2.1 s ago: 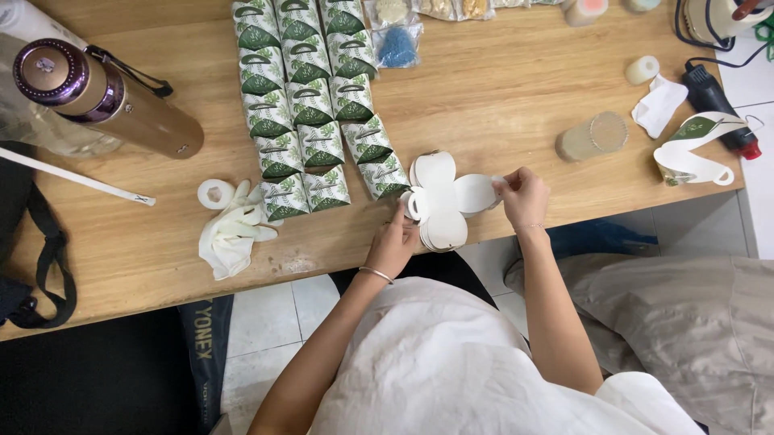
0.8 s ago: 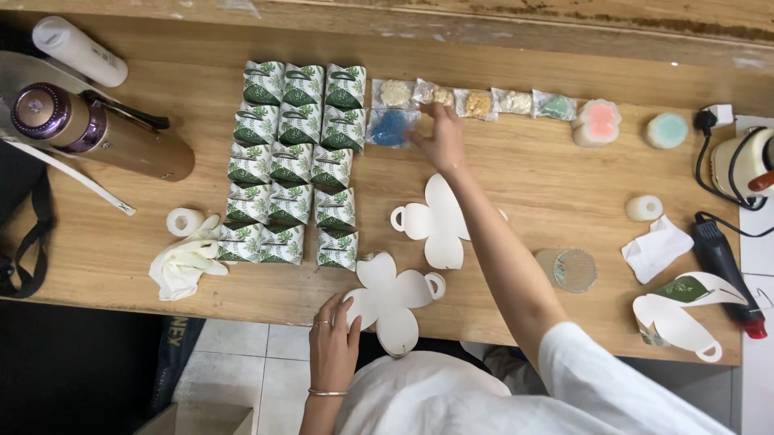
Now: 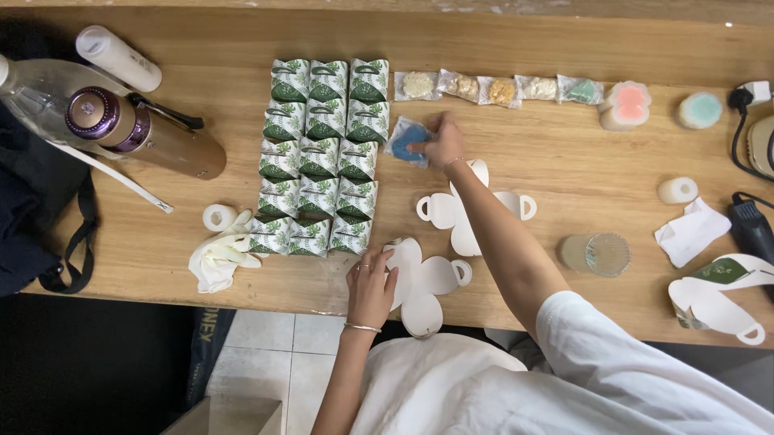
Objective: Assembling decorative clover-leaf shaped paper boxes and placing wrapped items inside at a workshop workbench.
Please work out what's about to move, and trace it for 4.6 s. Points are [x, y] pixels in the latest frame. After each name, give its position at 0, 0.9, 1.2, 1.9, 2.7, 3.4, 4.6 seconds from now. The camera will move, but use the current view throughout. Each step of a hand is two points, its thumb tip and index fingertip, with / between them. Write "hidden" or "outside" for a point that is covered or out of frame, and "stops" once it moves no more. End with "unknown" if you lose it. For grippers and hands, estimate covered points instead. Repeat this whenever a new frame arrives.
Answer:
leaf-print clover paper box: [464, 210] [473, 211] [475, 209] [471, 201] [471, 211] [481, 221] [510, 233]
wrapped blue item: [409, 141] [476, 207] [472, 208] [473, 205] [467, 209] [475, 222] hidden
left hand: [397, 271]/[391, 251] [439, 222]/[415, 193] [443, 219]/[426, 192] [473, 210]/[467, 212] [455, 208]/[444, 175] [471, 209]/[472, 195] [497, 232]/[511, 224]
right hand: [408, 148]/[434, 124] [484, 204]/[491, 205] [477, 210]/[498, 211] [485, 219]/[488, 214] [493, 219]/[494, 214] [494, 225]/[502, 223] [513, 232]/[518, 222]

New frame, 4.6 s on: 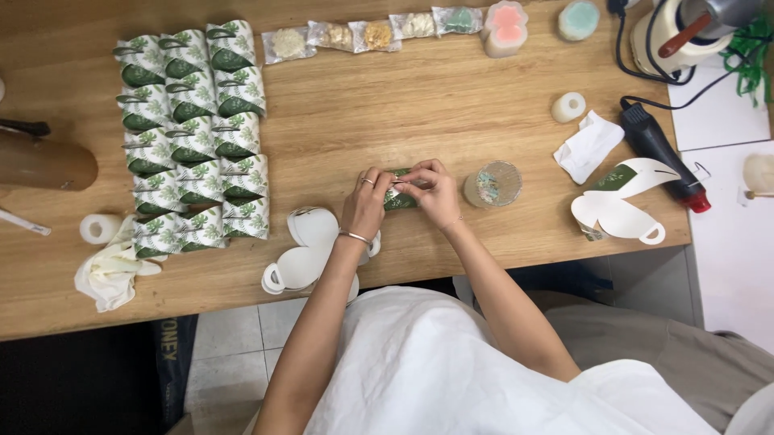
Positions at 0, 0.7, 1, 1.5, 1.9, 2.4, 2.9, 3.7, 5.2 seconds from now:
leaf-print clover paper box: [400, 190] [402, 189] [401, 185] [396, 184] [402, 186] [386, 190] [331, 187] [204, 277] [208, 268]
white rubber gloves: [115, 268] [115, 268] [115, 268] [115, 268] [115, 268] [115, 268] [115, 268] [142, 271] [98, 254]
left hand: [381, 192]/[391, 180] [392, 192]/[380, 186] [387, 190]/[379, 186] [385, 190]/[384, 185] [390, 188]/[391, 179] [379, 193]/[374, 194] [273, 298]/[271, 290] [151, 325]/[133, 308] [240, 336]/[215, 330]
right hand: [397, 188]/[401, 178] [422, 183]/[441, 154] [428, 185]/[439, 165] [404, 195]/[407, 180] [402, 188]/[401, 182] [381, 204]/[382, 196] [311, 205]/[318, 203] [185, 297]/[183, 286] [324, 59]/[313, 30]

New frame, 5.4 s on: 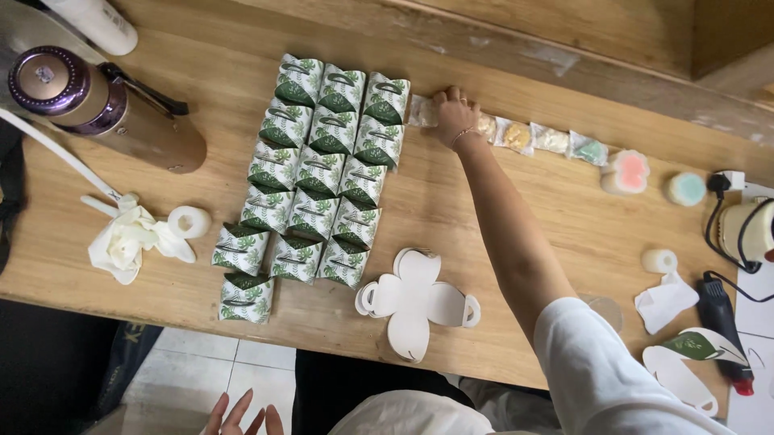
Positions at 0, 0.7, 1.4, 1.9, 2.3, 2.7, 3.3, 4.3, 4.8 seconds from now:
leaf-print clover paper box: [415, 302] [415, 302] [419, 306] [418, 312] [424, 314] [429, 307] [429, 322] stops
wrapped cream flower item: [426, 111] [424, 295] [419, 308] [419, 308] [423, 313] hidden hidden hidden hidden
left hand: [266, 407]/[250, 404] [363, 324]/[358, 308] [376, 301]/[368, 285] [400, 308]/[391, 299] [416, 317]/[408, 307] [427, 335]/[424, 316] [415, 313]/[423, 288] [412, 326]/[424, 314] [422, 321]/[421, 311]
right hand: [424, 134]/[435, 97] [419, 309]/[436, 277] [462, 311]/[482, 310] [461, 314]/[472, 320] [442, 311]/[451, 320] [439, 314]/[450, 316] [442, 325]/[461, 319] [433, 322]/[445, 307] [437, 328]/[444, 318]

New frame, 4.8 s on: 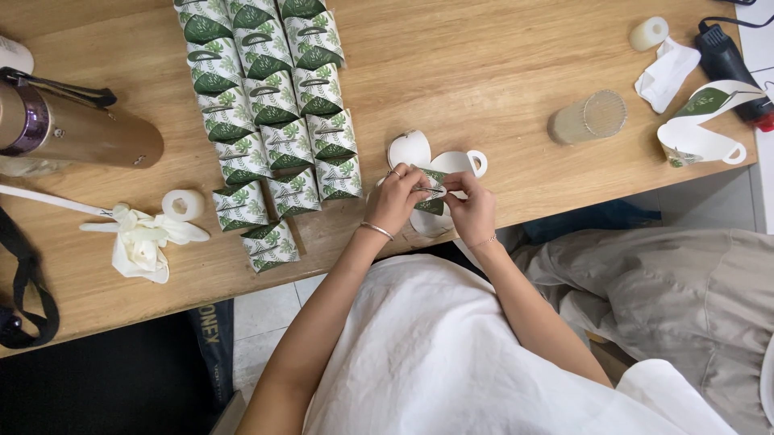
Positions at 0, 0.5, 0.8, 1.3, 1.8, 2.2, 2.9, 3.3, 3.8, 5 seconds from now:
leaf-print clover paper box: [270, 245] [270, 245] [270, 245] [270, 245] [270, 245] [270, 245] [270, 245] [281, 243] [279, 248] [255, 220]
leaf-print clover paper box: [432, 191] [432, 188] [435, 188] [434, 187] [432, 185] [429, 191] [375, 210] [308, 235] [302, 244] [300, 206]
left hand: [429, 193]/[424, 184] [426, 191]/[421, 185] [426, 191]/[423, 184] [429, 192]/[430, 183] [426, 196]/[428, 180] [424, 188]/[423, 183] [332, 240]/[300, 224] [245, 224]/[227, 212] [259, 241]/[228, 221] [353, 274]/[349, 265]
right hand: [446, 194]/[447, 182] [445, 194]/[448, 188] [472, 188]/[479, 181] [449, 202]/[450, 183] [438, 202]/[442, 184] [432, 199]/[432, 189] [386, 219]/[380, 211] [309, 240]/[309, 239] [316, 246]/[311, 231] outside

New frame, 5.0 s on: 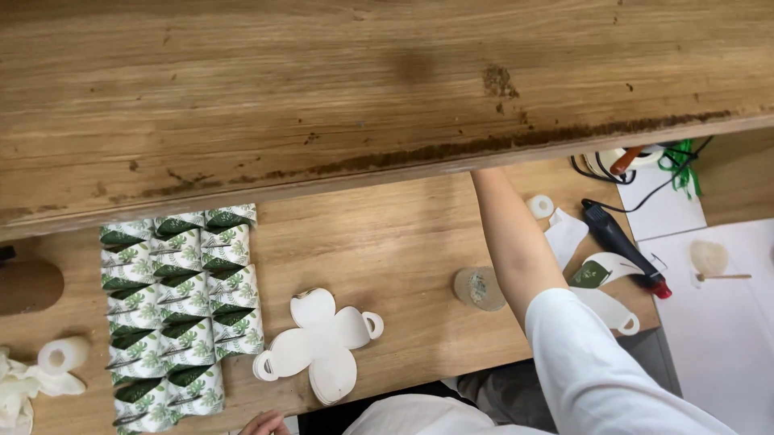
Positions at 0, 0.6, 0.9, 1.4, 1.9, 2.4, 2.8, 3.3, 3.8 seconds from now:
leaf-print clover paper box: [323, 344] [323, 344] [323, 344] [319, 346] [339, 337] [327, 348] [324, 341] [324, 347] [324, 362]
wrapped green item: hidden [422, 121] [386, 249] [316, 343] [331, 346] [331, 346] [330, 346] hidden hidden
left hand: [280, 421]/[277, 410] [305, 414]/[301, 404] [281, 370]/[253, 363] [290, 365]/[268, 351] [300, 363]/[278, 354] [297, 359]/[286, 362] [321, 349]/[312, 351] [311, 340]/[327, 345] [295, 349]/[290, 334]
right hand: [446, 131]/[446, 109] [415, 140]/[430, 122] [379, 261]/[392, 243] [322, 356]/[320, 324] [387, 320]/[402, 317] [362, 337]/[364, 338] [338, 354]/[344, 346] [323, 372]/[325, 360] [338, 351]/[341, 349]

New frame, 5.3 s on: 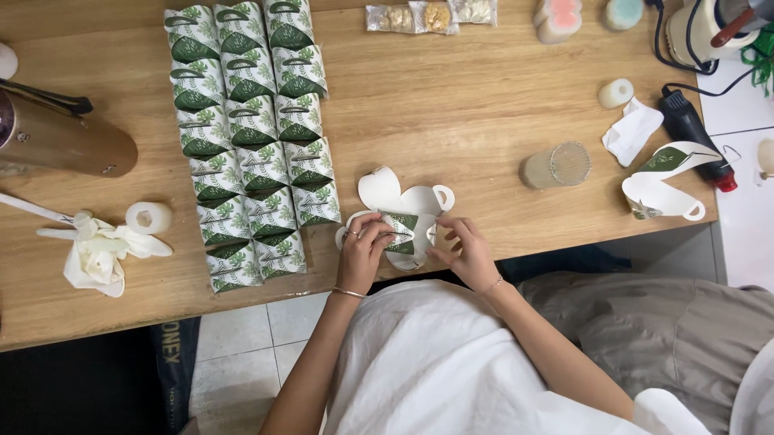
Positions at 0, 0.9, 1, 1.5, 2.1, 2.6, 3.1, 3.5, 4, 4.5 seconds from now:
leaf-print clover paper box: [405, 234] [399, 229] [396, 234] [404, 240] [321, 249] stops
flat clover box blank: hidden hidden hidden hidden [428, 217] [438, 207] [442, 216] [449, 221] [464, 237] [429, 85]
left hand: [393, 237]/[390, 230] [391, 239]/[389, 221] [386, 236]/[385, 222] [358, 267]/[350, 250] [380, 300]/[377, 292] [345, 296]/[342, 279] [387, 265]/[386, 256] [404, 233]/[385, 211] [419, 256]/[408, 234] unknown
right hand: [429, 250]/[436, 221] [400, 244]/[400, 233] [396, 244]/[396, 236] [412, 239]/[414, 233] [339, 256]/[321, 252] [400, 226]/[401, 210] [449, 284]/[443, 257] [468, 267]/[464, 263] [478, 234]/[471, 221] [440, 135]/[437, 131]

